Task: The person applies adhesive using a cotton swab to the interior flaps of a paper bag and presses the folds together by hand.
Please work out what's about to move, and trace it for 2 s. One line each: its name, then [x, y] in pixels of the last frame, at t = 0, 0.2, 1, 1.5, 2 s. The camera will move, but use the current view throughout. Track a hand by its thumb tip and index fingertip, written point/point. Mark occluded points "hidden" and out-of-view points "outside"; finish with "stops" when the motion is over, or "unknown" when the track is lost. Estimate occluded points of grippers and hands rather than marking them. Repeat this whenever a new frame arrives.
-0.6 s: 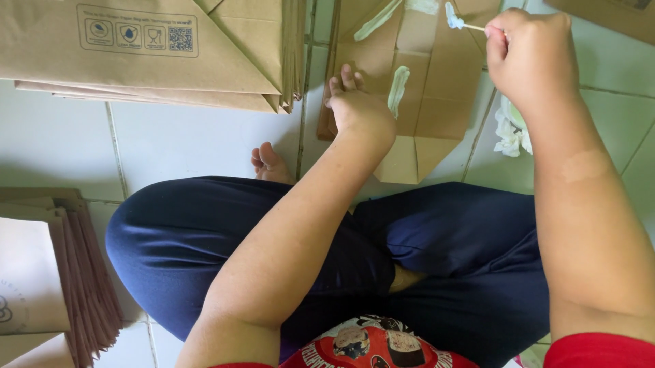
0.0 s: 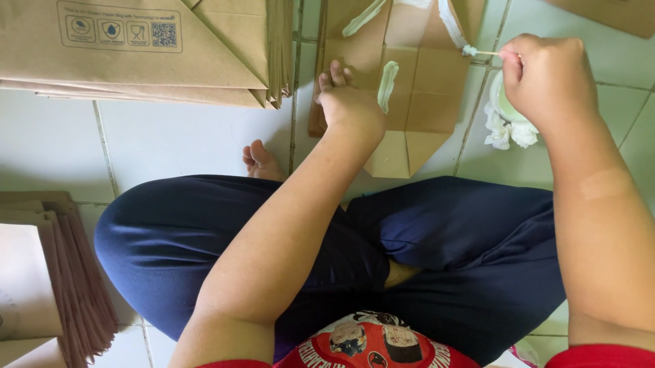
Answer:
cotton swab: [484, 52] [475, 41] [466, 27] [562, 63] [535, 88]
left hand: [371, 117]/[353, 86] [370, 118]/[354, 88] [367, 116]/[355, 84] [362, 117]/[363, 92] [354, 93]/[342, 84]
right hand: [518, 58]/[510, 64] [508, 45]/[501, 53] [501, 35]/[488, 39] [610, 74]/[596, 75] [567, 94]/[562, 95]

